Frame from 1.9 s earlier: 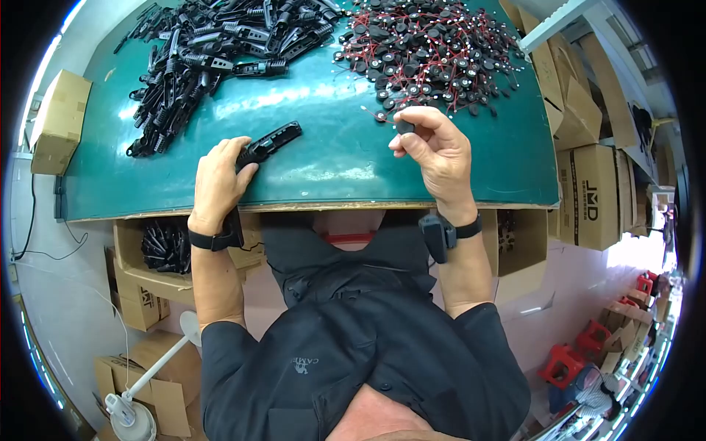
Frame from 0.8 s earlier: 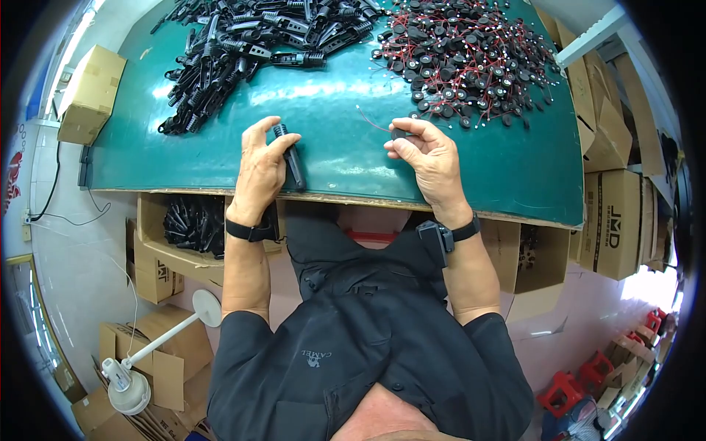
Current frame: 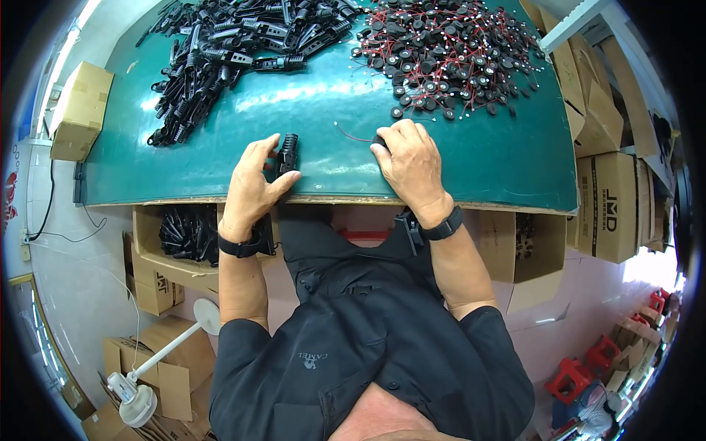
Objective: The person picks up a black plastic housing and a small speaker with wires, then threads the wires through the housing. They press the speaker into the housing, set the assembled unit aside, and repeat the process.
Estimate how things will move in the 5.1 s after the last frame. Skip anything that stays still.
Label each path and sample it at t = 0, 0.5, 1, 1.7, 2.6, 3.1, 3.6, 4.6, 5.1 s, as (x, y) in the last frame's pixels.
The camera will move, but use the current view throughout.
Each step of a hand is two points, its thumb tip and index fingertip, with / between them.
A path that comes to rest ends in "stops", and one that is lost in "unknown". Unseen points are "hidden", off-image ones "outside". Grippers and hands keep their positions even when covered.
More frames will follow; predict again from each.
black plastic housing: (286, 165) (295, 167) (304, 167) (310, 170) (313, 170) (317, 172) (319, 177) (260, 153) (273, 147)
small round speaker with wires: (378, 141) (389, 135) (383, 127) (367, 126) (348, 140) (346, 151) (348, 160) hidden hidden
left hand: (298, 171)/(285, 139) (297, 177)/(292, 152) (312, 181)/(301, 152) (318, 184)/(307, 154) (321, 184)/(309, 153) (322, 187)/(315, 156) (321, 193)/(318, 159) (249, 162)/(261, 144) (259, 148)/(267, 140)
right hand: (379, 150)/(382, 133) (388, 142)/(385, 123) (385, 132)/(384, 116) (376, 137)/(364, 120) (355, 144)/(346, 129) (351, 157)/(341, 139) (353, 165)/(342, 151) (354, 166)/(350, 150) (350, 168)/(348, 152)

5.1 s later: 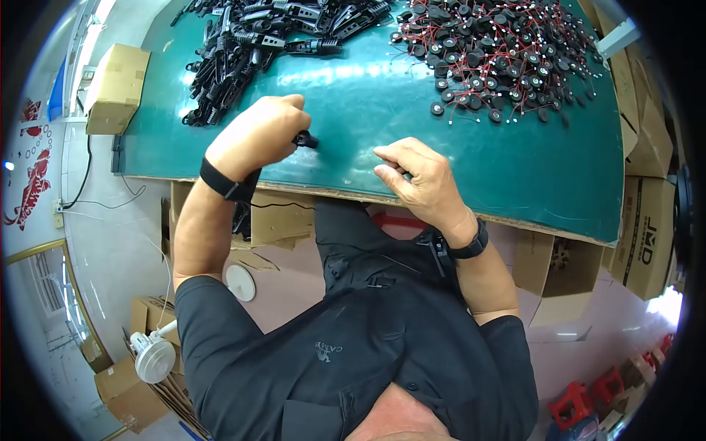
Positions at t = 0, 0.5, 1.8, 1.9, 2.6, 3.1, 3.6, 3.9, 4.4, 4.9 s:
black plastic housing: (301, 139) (206, 211) hidden hidden hidden hidden hidden hidden hidden hidden
black plastic housing: (313, 47) (313, 47) (343, 122) (348, 120) (340, 131) (327, 154) (325, 161) (329, 161) stops
small round speaker with wires: (438, 109) (438, 109) (423, 121) (429, 121) (446, 119) hidden hidden hidden hidden hidden
left hand: (286, 140)/(294, 131) (216, 210)/(209, 192) (330, 128)/(332, 99) (332, 128)/(335, 98) (334, 150)/(336, 122) (333, 163)/(323, 138) stops
right hand: (380, 168)/(379, 151) (418, 145)/(420, 125) (422, 134)/(417, 109) (425, 132)/(423, 110) (438, 131)/(444, 108) (387, 195)/(376, 185) (368, 216)/(354, 204) (367, 213)/(352, 200) stops

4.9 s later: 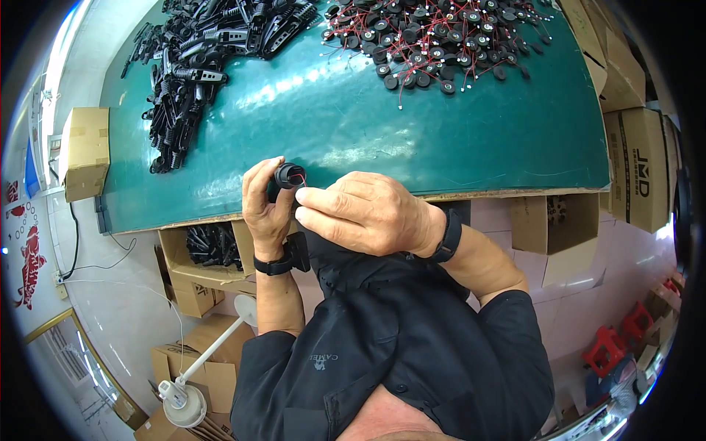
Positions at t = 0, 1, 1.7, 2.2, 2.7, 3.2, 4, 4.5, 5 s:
black plastic housing: (288, 177) (298, 174) (306, 171) (307, 171) (307, 172) (309, 174) (254, 159) (194, 247) hidden
small round speaker with wires: hidden (324, 167) (334, 159) (336, 159) (335, 161) (338, 162) hidden hidden hidden
right hand: (324, 222)/(306, 213) (330, 178)/(319, 159) (339, 172)/(321, 150) (336, 174)/(327, 154) (338, 171)/(331, 153) (337, 168)/(333, 154) (334, 176)/(331, 156) stops

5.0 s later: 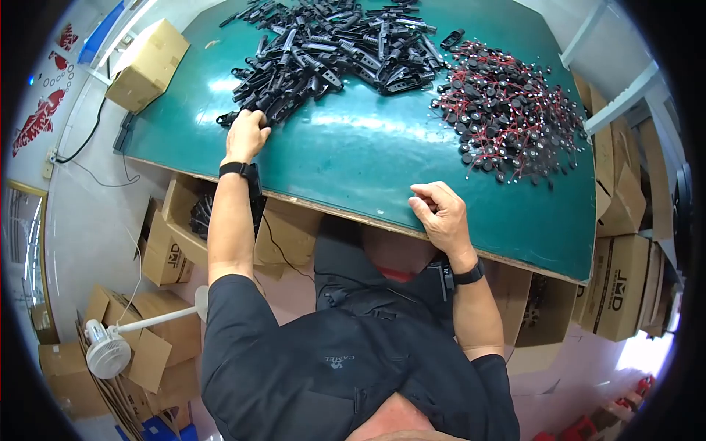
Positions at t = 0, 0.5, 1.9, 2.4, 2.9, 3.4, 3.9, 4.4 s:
black plastic housing: (256, 116) (331, 178) (364, 176) (364, 180) (359, 188) stops
small round speaker with wires: hidden hidden (445, 184) (445, 181) (448, 171) (436, 176) (415, 176) (407, 179)
left hand: (267, 130)/(261, 119) (318, 186)/(322, 173) (364, 185)/(367, 164) (362, 191)/(367, 165) (360, 198)/(365, 172) stops
right hand: (412, 199)/(414, 190) (411, 197)/(413, 184) (438, 190)/(437, 180) (441, 188)/(440, 173) (444, 177)/(447, 161) (432, 183)/(429, 169) (414, 189)/(408, 174) (406, 188)/(400, 176)

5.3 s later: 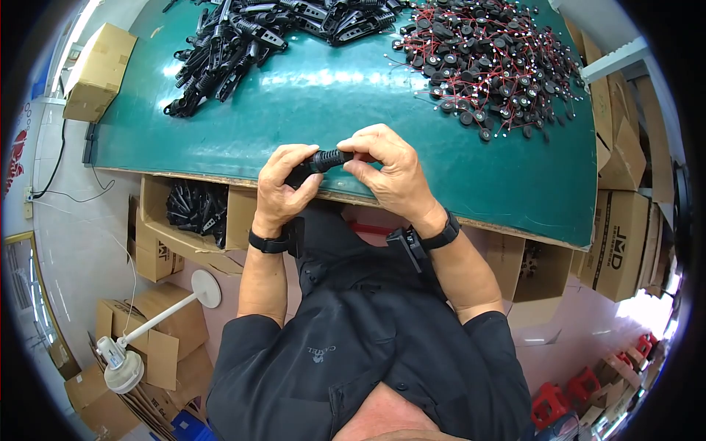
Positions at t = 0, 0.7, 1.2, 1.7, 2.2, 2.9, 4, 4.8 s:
black plastic housing: (314, 164) (314, 169) (287, 159) (300, 139) (183, 202) hidden hidden hidden
small round speaker with wires: hidden hidden hidden hidden hidden hidden (440, 101) (414, 137)
left hand: (315, 174)/(314, 147) (318, 181)/(315, 151) (288, 174)/(288, 144) (285, 142)/(296, 132) (191, 196)/(179, 176) (260, 149)/(263, 136) (290, 150)/(286, 123) (291, 153)/(287, 127)
right hand: (349, 166)/(342, 147) (351, 165)/(345, 151) (351, 172)/(350, 151) (361, 172)/(363, 154) (354, 174)/(355, 157) (352, 166)/(351, 150) (437, 108)/(444, 98) (420, 136)/(419, 123)

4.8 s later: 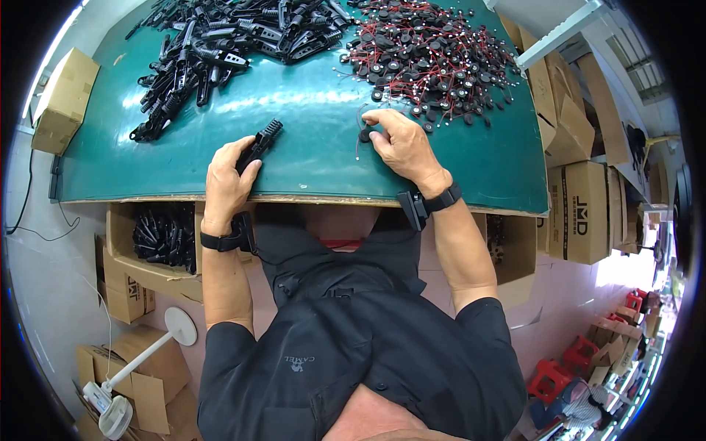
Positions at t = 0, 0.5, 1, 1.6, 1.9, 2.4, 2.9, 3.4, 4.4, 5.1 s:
black plastic housing: (257, 147) (258, 147) (269, 154) (271, 154) (278, 157) (274, 163) (272, 172) (272, 178) (284, 171) (293, 175)
small round speaker with wires: (365, 135) (365, 137) (365, 138) (373, 136) (369, 121) (348, 135) (307, 177) (301, 187) (320, 166) (328, 163)
left hand: (255, 164)/(251, 138) (256, 167)/(252, 142) (261, 168)/(261, 142) (268, 168)/(264, 143) (280, 173)/(273, 146) (285, 178)/(271, 153) (289, 182)/(270, 157) (290, 185)/(274, 158) (289, 182)/(281, 153) (287, 193)/(289, 159)
right hand: (371, 133)/(369, 122) (362, 146)/(363, 135) (363, 143)/(357, 129) (365, 138)/(369, 128) (362, 128)/(365, 114) (344, 138)/(353, 125) (310, 187)/(309, 180) (306, 193)/(304, 192) (322, 170)/(319, 153) (328, 171)/(323, 155)

